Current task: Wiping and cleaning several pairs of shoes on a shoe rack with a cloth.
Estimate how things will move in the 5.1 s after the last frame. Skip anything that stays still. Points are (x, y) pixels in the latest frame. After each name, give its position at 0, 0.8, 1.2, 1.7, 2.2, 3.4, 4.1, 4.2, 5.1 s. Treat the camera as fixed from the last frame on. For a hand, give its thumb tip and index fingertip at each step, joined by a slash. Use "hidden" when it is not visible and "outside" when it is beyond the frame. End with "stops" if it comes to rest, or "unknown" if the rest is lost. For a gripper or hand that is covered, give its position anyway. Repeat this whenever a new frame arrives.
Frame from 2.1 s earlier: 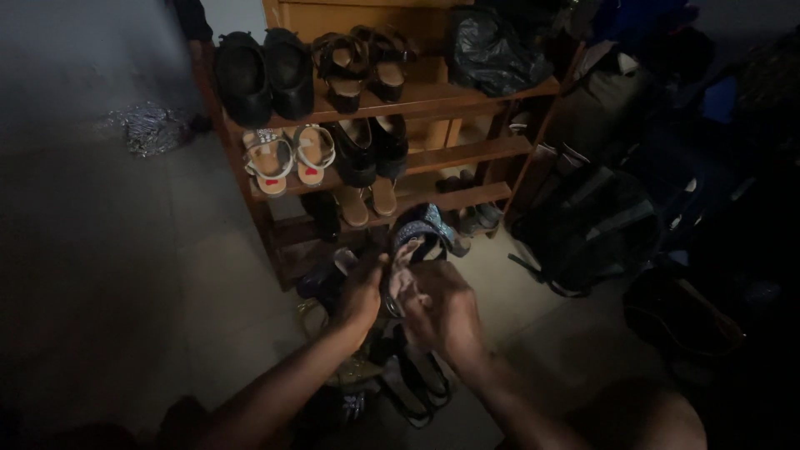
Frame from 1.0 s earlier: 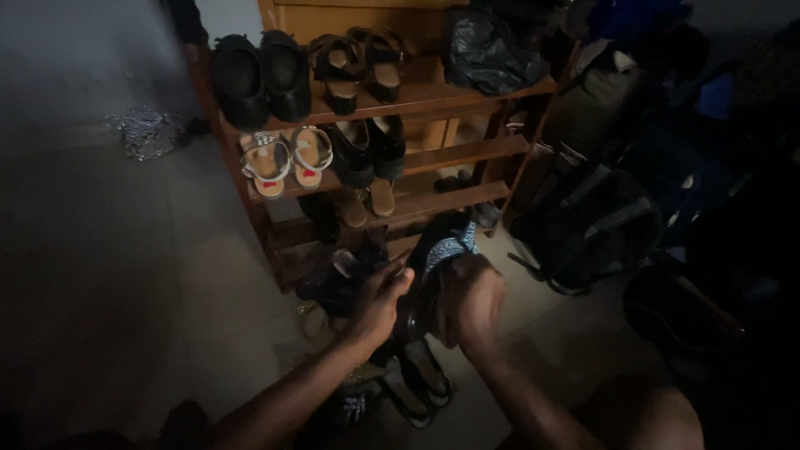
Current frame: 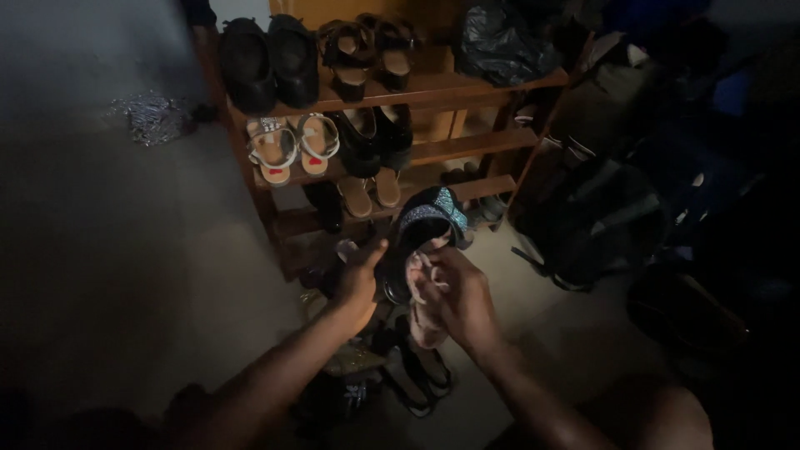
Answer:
black sandal with sparkly bow: (419, 240) (429, 248) (429, 254) (424, 285) (436, 298) (426, 261) (429, 275) (434, 277) (438, 279)
pink cloth: (424, 297) (444, 302) (441, 285) (443, 272) (455, 291) (427, 287) (464, 272) (470, 269) (481, 265)
left hand: (383, 245)/(388, 239) (432, 297)/(409, 237) (435, 312)/(422, 257) (440, 325)/(421, 260) (442, 336)/(431, 282) (435, 321)/(410, 247) (431, 321)/(416, 259) (432, 325)/(420, 262) (432, 328)/(421, 262)
right hand: (423, 275)/(427, 258) (449, 264)/(444, 261) (432, 273)/(438, 259) (440, 281)/(431, 265) (446, 296)/(437, 280) (427, 290)/(422, 288) (450, 261)/(450, 241) (462, 253)/(464, 230) (482, 243)/(475, 238)

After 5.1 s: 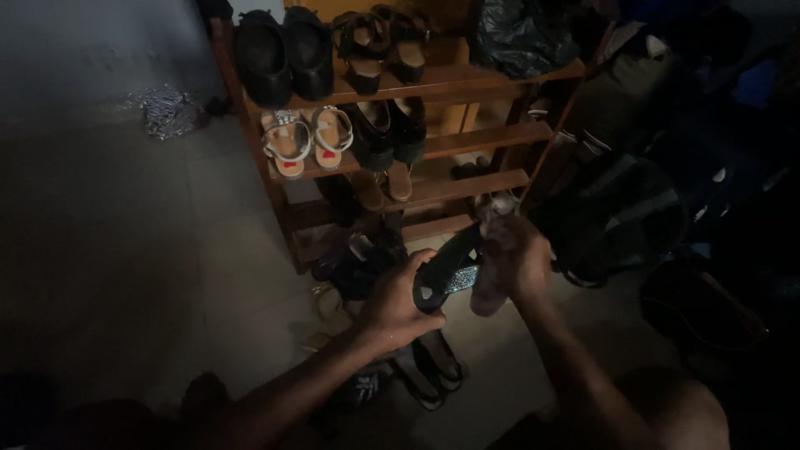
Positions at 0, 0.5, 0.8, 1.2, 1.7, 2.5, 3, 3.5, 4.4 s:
black sandal with sparkly bow: (449, 270) (456, 267) (437, 274) (434, 278) (447, 268) (441, 270) (441, 268) (441, 265) (419, 265)
pink cloth: (492, 257) (496, 284) (472, 262) (462, 257) (488, 261) (477, 264) (474, 245) (490, 240) (449, 262)
left hand: (442, 319)/(432, 253) (440, 328)/(437, 254) (437, 315)/(427, 250) (438, 314)/(429, 251) (443, 321)/(434, 253) (436, 318)/(422, 249) (440, 322)/(426, 251) (441, 298)/(422, 261) (414, 276)/(413, 278)
right hand: (493, 235)/(487, 229) (506, 238)/(505, 240) (462, 252)/(463, 248) (474, 283)/(464, 262) (490, 241)/(488, 233) (472, 249)/(470, 236) (470, 248)/(472, 233) (508, 233)/(496, 224) (459, 248)/(458, 244)

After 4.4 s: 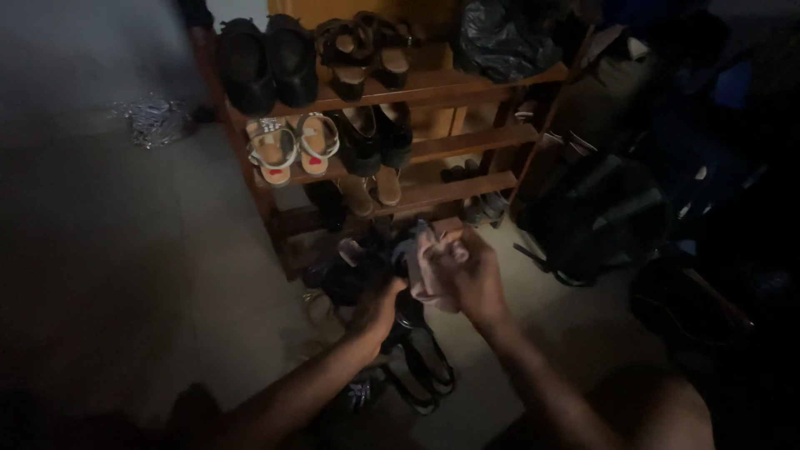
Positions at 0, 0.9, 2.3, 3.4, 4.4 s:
black sandal with sparkly bow: (408, 269) (383, 249) (435, 285) (432, 252) (380, 251)
pink cloth: (435, 265) (425, 305) (484, 246) (460, 284) (405, 284)
left hand: (402, 279)/(402, 282) (365, 255)/(368, 257) (412, 293)/(407, 286) (424, 267)/(409, 236) (383, 255)/(380, 256)
right hand: (445, 250)/(444, 246) (425, 277)/(415, 270) (479, 230)/(471, 220) (465, 243)/(452, 246) (393, 300)/(403, 289)

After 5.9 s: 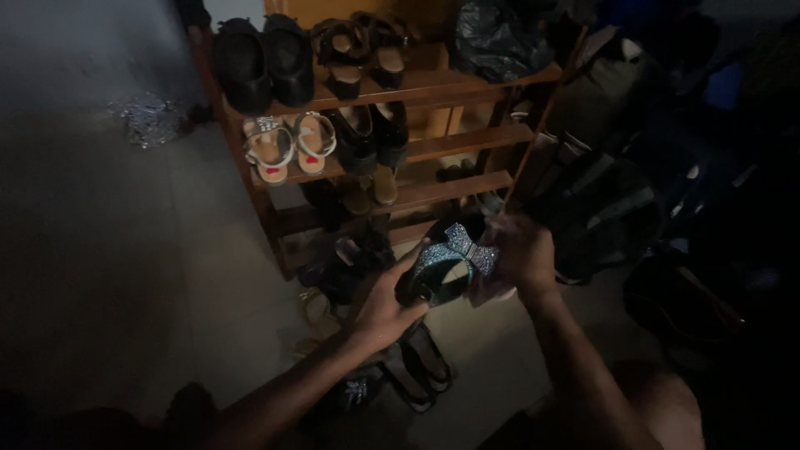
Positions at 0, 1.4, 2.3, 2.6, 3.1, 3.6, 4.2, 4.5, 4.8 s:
black sandal with sparkly bow: (448, 260) (434, 275) (408, 285) (410, 281) (409, 287) (429, 275) (434, 278) (441, 295) (439, 295)
pink cloth: (494, 265) (477, 244) (423, 264) (427, 258) (423, 267) (463, 279) (469, 287) (455, 280) (471, 305)
left hand: (426, 303)/(417, 248) (425, 302)/(409, 228) (422, 303)/(395, 220) (422, 305)/(397, 219) (418, 303)/(397, 220) (423, 299)/(404, 219) (423, 303)/(428, 247) (429, 312)/(435, 283) (427, 313)/(434, 288)
right hand: (493, 237)/(488, 223) (480, 231)/(481, 219) (428, 265)/(425, 247) (423, 266)/(421, 246) (427, 270)/(425, 248) (462, 237)/(455, 241) (478, 239)/(462, 237) (445, 261)/(437, 256) (459, 255)/(462, 255)

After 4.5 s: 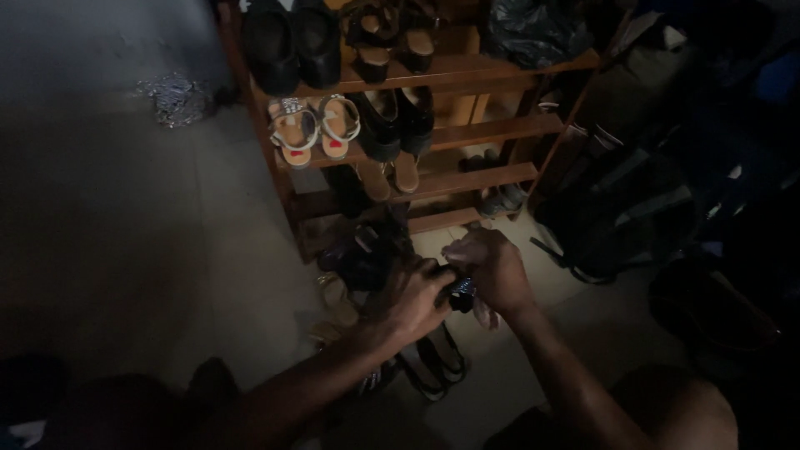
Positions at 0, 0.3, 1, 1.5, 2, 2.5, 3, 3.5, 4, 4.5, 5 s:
black sandal with sparkly bow: (458, 288) (456, 287) (445, 297) (451, 282) (445, 273) (448, 275) (430, 258) (440, 263) (445, 261) (433, 261) (430, 237)
pink cloth: (474, 273) (488, 298) (467, 308) (491, 274) (434, 261) (434, 259) (427, 260) (438, 250) (446, 249) (432, 253) (426, 260)
left hand: (445, 303)/(453, 275) (443, 304)/(451, 280) (440, 315)/(445, 277) (443, 301)/(432, 270) (430, 280)/(422, 270) (429, 276)/(425, 271) (427, 262)/(432, 265) (436, 268)/(430, 262) (436, 272)/(423, 267) (423, 262)/(410, 269) (405, 227)/(418, 232)
right hand: (464, 253)/(456, 248) (478, 247)/(481, 248) (463, 272)/(475, 267) (491, 252)/(492, 251) (431, 270)/(430, 251) (435, 263)/(437, 244) (436, 268)/(434, 259) (444, 266)/(446, 241) (449, 263)/(458, 249) (437, 262)/(445, 244) (423, 256)/(436, 251)

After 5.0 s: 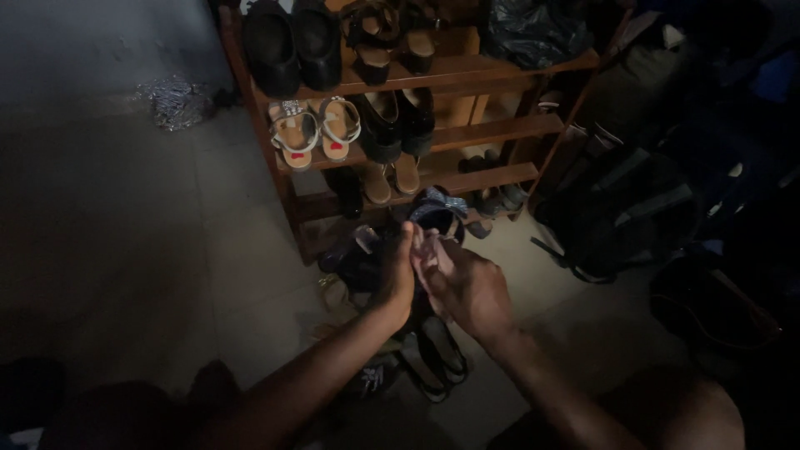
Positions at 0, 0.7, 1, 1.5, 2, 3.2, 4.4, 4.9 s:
black sandal with sparkly bow: (434, 238) (454, 240) (433, 224) (458, 246) (456, 244) (420, 220) (405, 225) (391, 212)
pink cloth: (431, 260) (459, 257) (430, 263) (473, 260) (471, 256) (431, 264) (465, 256) (463, 250)
left hand: (409, 228)/(422, 233) (448, 242)/(435, 232) (404, 217)/(416, 218) (464, 260)/(449, 232) (458, 259)/(442, 235) (395, 233)/(412, 239) (430, 223)/(420, 229) (431, 220)/(413, 232)
right hand: (428, 257)/(441, 251) (452, 248)/(466, 254) (432, 264)/(438, 256) (468, 250)/(478, 259) (462, 255)/(481, 254) (438, 259)/(440, 247) (475, 250)/(487, 245) (459, 248)/(476, 236)

